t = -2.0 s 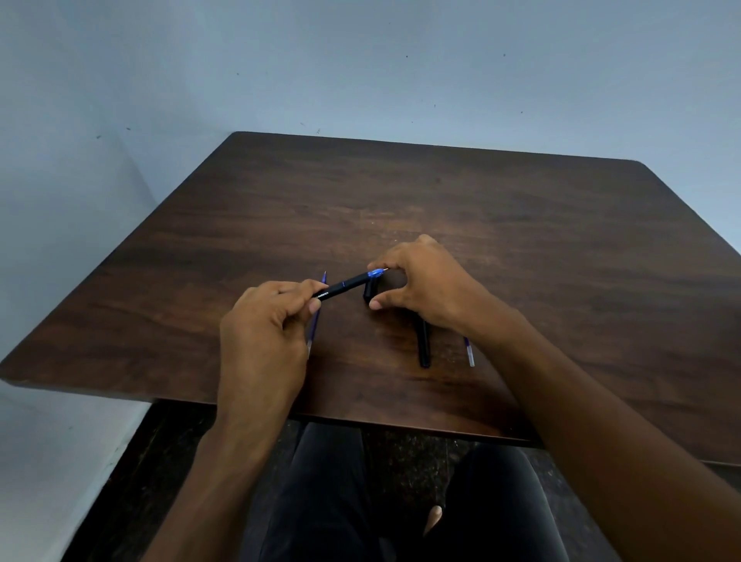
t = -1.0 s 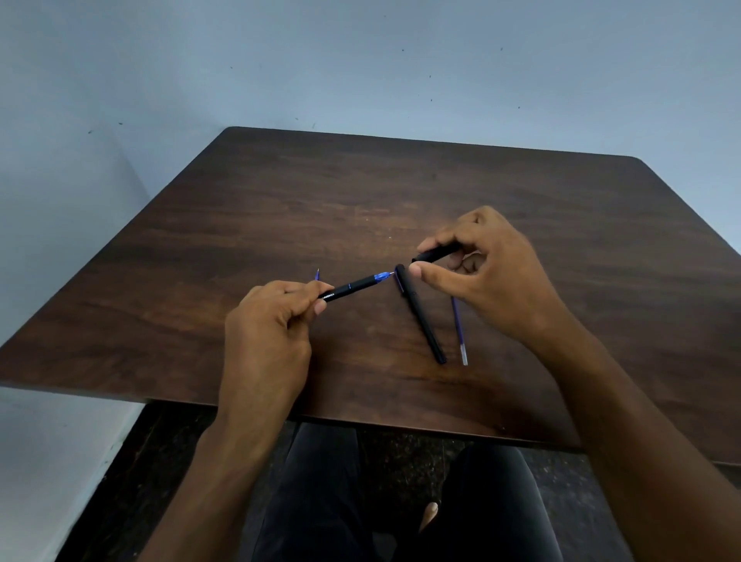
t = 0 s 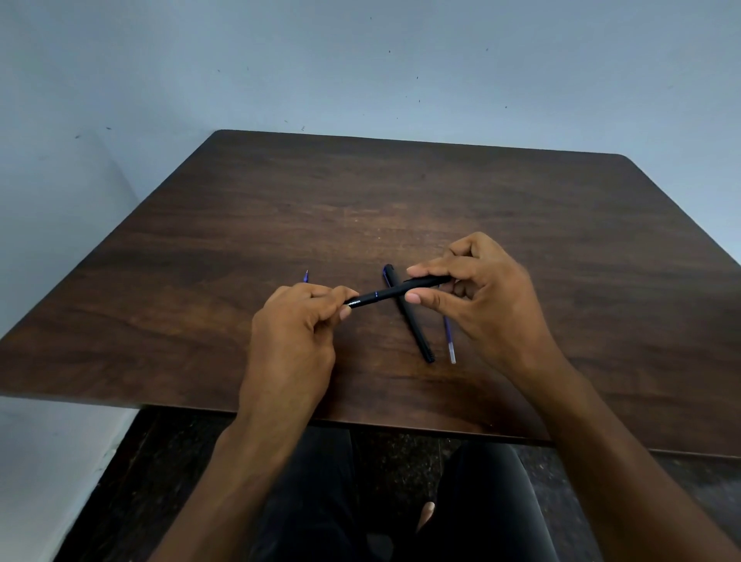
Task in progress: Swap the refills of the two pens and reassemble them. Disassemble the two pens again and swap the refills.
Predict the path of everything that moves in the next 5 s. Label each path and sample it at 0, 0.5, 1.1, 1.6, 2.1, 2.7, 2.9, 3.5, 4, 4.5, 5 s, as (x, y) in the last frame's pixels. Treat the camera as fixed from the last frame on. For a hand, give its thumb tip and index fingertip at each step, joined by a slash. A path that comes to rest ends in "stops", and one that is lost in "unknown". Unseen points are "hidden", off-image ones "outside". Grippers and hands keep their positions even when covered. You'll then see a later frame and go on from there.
black pen with blue tip: (362, 300) (373, 299) (380, 283) (447, 283) (530, 319) (526, 325) (525, 326) (528, 316) stops
black pen cap: (426, 282) (414, 287) (420, 272) (459, 241) (510, 277) (512, 284) stops
black pen barrel: (410, 316) (410, 316) (410, 316) (410, 316) (410, 316) (410, 316) (410, 316) (410, 316) (425, 293) (439, 289) (444, 276)
black pen cap: (390, 277) (390, 277) (390, 277) (390, 277) (390, 277) (390, 277) (390, 277) (390, 277) (396, 264) (383, 259) (379, 257)
left hand: (337, 309)/(354, 288) (349, 303)/(365, 288) (358, 289)/(371, 279) (439, 298)/(438, 280) (416, 278)/(420, 282) (412, 272)/(408, 269) (411, 275)/(407, 270) (388, 261)/(384, 266) (387, 258)/(381, 263) (401, 257)/(402, 271) (385, 250)/(394, 264)
right hand: (409, 297)/(410, 259) (414, 292)/(413, 270) (419, 278)/(417, 259) (444, 261)/(442, 273) (498, 281)/(509, 305) (490, 294)/(518, 302) (490, 294)/(514, 304) (403, 283)/(425, 301) (401, 285)/(413, 301) (403, 277)/(402, 290) (403, 273)/(398, 291)

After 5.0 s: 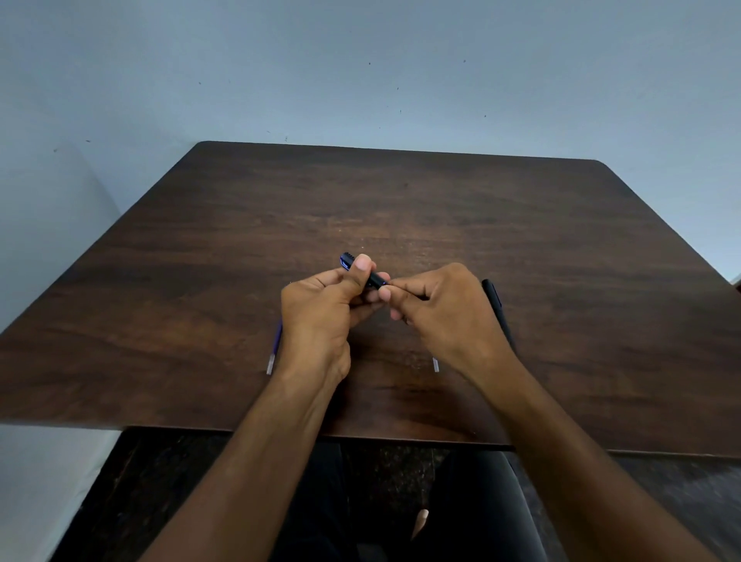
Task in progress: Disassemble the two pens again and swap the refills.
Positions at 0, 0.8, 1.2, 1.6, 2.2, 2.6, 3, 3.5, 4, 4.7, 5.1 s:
black pen barrel: (405, 299) (422, 301) (431, 303) (430, 305) (429, 320) (429, 335) (421, 309) (421, 309) (423, 303) stops
black pen cap: (360, 269) (330, 253) (357, 289) (358, 294) (359, 304) stops
left hand: (366, 262)/(375, 275) (335, 242)/(346, 259) (375, 274)/(356, 295) (378, 282)/(359, 296) (373, 267)/(372, 260) (375, 273)/(389, 265) (377, 267)/(377, 276) (378, 271)/(378, 280) (374, 277)/(380, 265) (381, 267)/(382, 267) (383, 263)/(390, 259)
right hand: (384, 285)/(378, 304) (402, 290)/(406, 320) (412, 293)/(409, 316) (413, 299)/(401, 309) (415, 295)/(400, 297) (398, 300)/(383, 307) (397, 299)/(393, 317) (391, 298)/(382, 300) (393, 298)/(384, 281) (388, 297)/(380, 282) (392, 294)/(386, 282)

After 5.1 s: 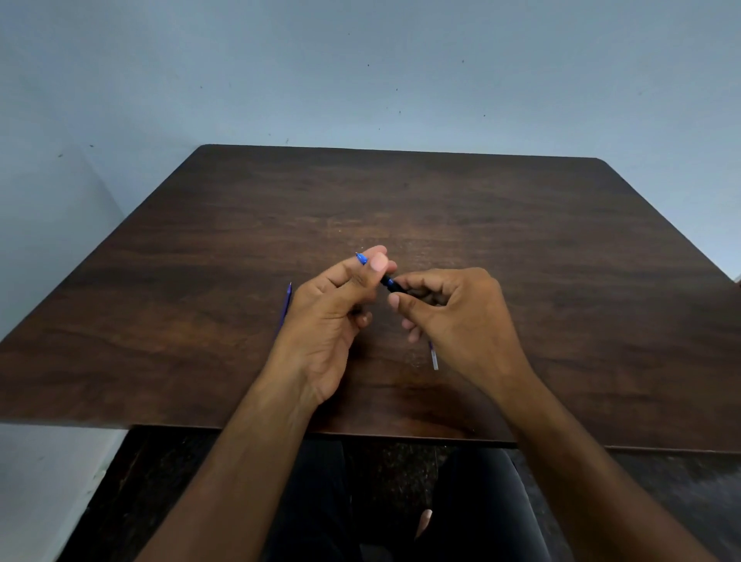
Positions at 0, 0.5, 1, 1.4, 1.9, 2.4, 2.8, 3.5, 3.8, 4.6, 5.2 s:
black pen barrel: (421, 298) (416, 300) (425, 298) (444, 297) (440, 295) (437, 299) (435, 301) (422, 298) (416, 300) (402, 303) (399, 338)
black and blue pen grip section: (374, 268) (362, 273) (362, 262) (339, 259) (355, 337) stops
blue ink refill: hidden hidden (390, 286) (399, 284) (394, 282) (392, 286) (387, 289) (368, 285) (358, 281) (258, 288) (254, 333)
left hand: (381, 262)/(388, 258) (377, 258)/(363, 278) (365, 248)/(364, 263) (343, 244)/(342, 259) (378, 330)/(348, 330) (384, 322)/(341, 330) (373, 305)/(353, 313) (367, 274)/(371, 272) (346, 255)/(347, 254) (274, 239)/(273, 246) (284, 288)/(267, 302)
right hand: (390, 292)/(384, 281) (387, 301)/(383, 283) (395, 290)/(389, 278) (412, 288)/(406, 286) (409, 287)/(403, 287) (408, 291)/(403, 289) (403, 293)/(398, 292) (390, 292)/(386, 282) (387, 303)/(385, 277) (378, 308)/(379, 284) (368, 310)/(372, 293)

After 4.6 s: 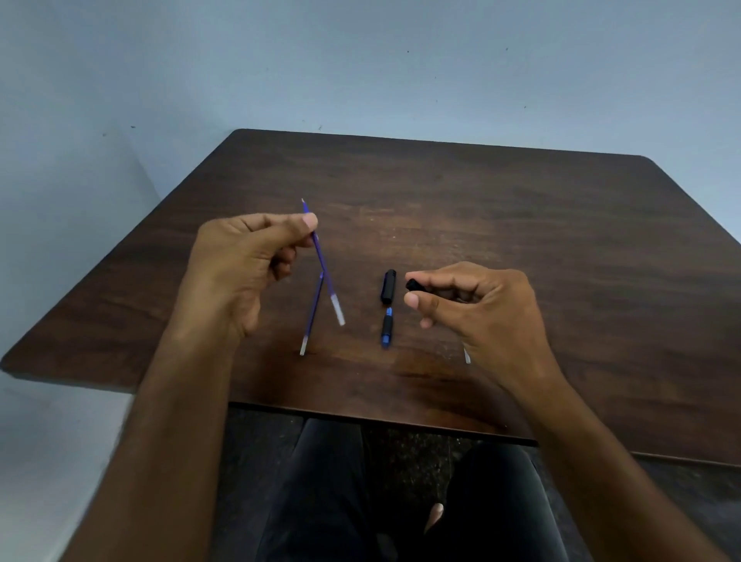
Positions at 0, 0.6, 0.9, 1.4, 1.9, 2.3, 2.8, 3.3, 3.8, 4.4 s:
black pen barrel: (439, 293) (434, 329) (434, 330) (436, 327) (443, 303) (443, 300) (414, 299) (408, 303) (406, 300) (403, 299)
blue ink refill: (323, 263) (297, 313) (300, 312) (322, 304) stops
blue ink refill: (467, 355) (467, 355) (467, 355) (467, 355) (467, 355) (467, 355) (467, 355) (489, 317) (514, 274) (536, 242)
left hand: (314, 223)/(311, 230) (316, 273)/(299, 286) (320, 274)/(300, 287) (320, 266)/(304, 277) (420, 281)/(413, 269) (461, 291)/(452, 271) (422, 301)/(426, 280) (417, 307)/(421, 285) (413, 304)/(421, 280) (407, 302)/(416, 282)
right hand: (414, 297)/(415, 274) (404, 298)/(408, 282) (404, 298)/(408, 282) (407, 297)/(410, 282) (439, 270)/(439, 261) (461, 270)/(460, 270) (456, 300)/(468, 315) (462, 309)/(480, 311) (472, 285)/(481, 298) (474, 258)/(475, 270)

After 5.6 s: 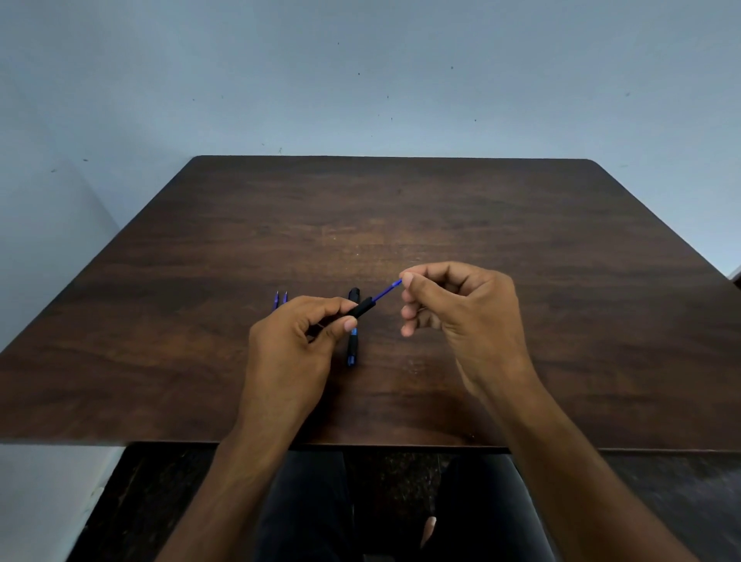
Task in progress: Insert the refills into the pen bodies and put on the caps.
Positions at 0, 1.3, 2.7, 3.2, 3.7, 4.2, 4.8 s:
black and blue pen grip section: (352, 349) (402, 307) (410, 282) (399, 287) stops
blue ink refill: (386, 291) (371, 285) (384, 297) hidden hidden hidden hidden
right hand: (408, 278)/(403, 280) (397, 314)/(399, 323) (407, 288)/(399, 287) (394, 296)/(388, 295) (395, 301)/(400, 264) (392, 294)/(400, 275) (398, 296)/(402, 271)

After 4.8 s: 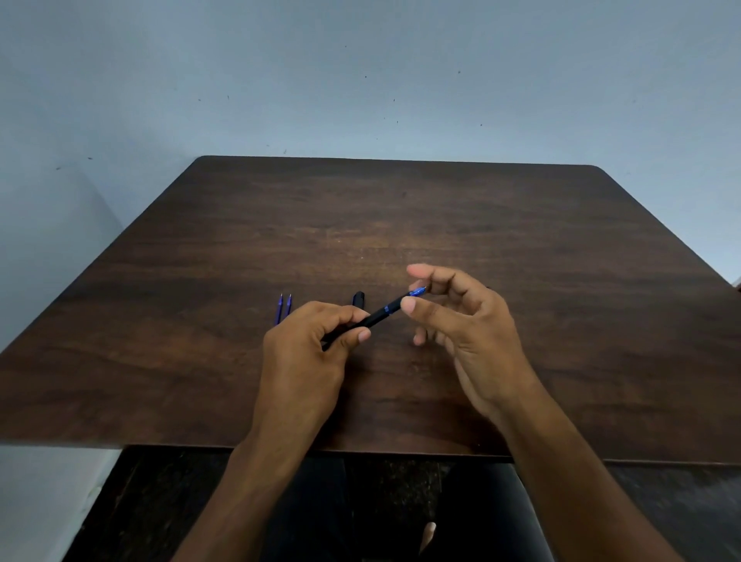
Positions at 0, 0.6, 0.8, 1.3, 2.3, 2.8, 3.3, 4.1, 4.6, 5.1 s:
black pen barrel: (354, 327) (350, 328) (350, 327) (350, 326) (350, 326) (351, 327) (351, 327) (325, 327) (309, 326) (310, 328)
black pen cap: (359, 300) (359, 300) (359, 300) (359, 300) (359, 300) (359, 300) (359, 300) (359, 300) (351, 313) (368, 299)
black and blue pen grip section: (404, 299) (401, 298) (402, 297) (401, 297) (401, 299) (401, 299) (400, 297) (373, 291) (352, 291) (354, 294)
left hand: (365, 334)/(367, 307) (360, 335)/(362, 307) (360, 333)/(361, 308) (360, 333)/(363, 305) (359, 335)/(360, 307) (362, 335)/(364, 306) (359, 334)/(362, 307) (341, 330)/(341, 308) (322, 331)/(319, 306) (323, 335)/(320, 309)
right hand: (405, 302)/(409, 276) (406, 306)/(405, 275) (408, 302)/(403, 288) (406, 305)/(400, 286) (409, 301)/(408, 278) (409, 299)/(408, 280) (408, 297)/(402, 283) (386, 295)/(387, 281) (343, 305)/(364, 303) (367, 315)/(373, 286)

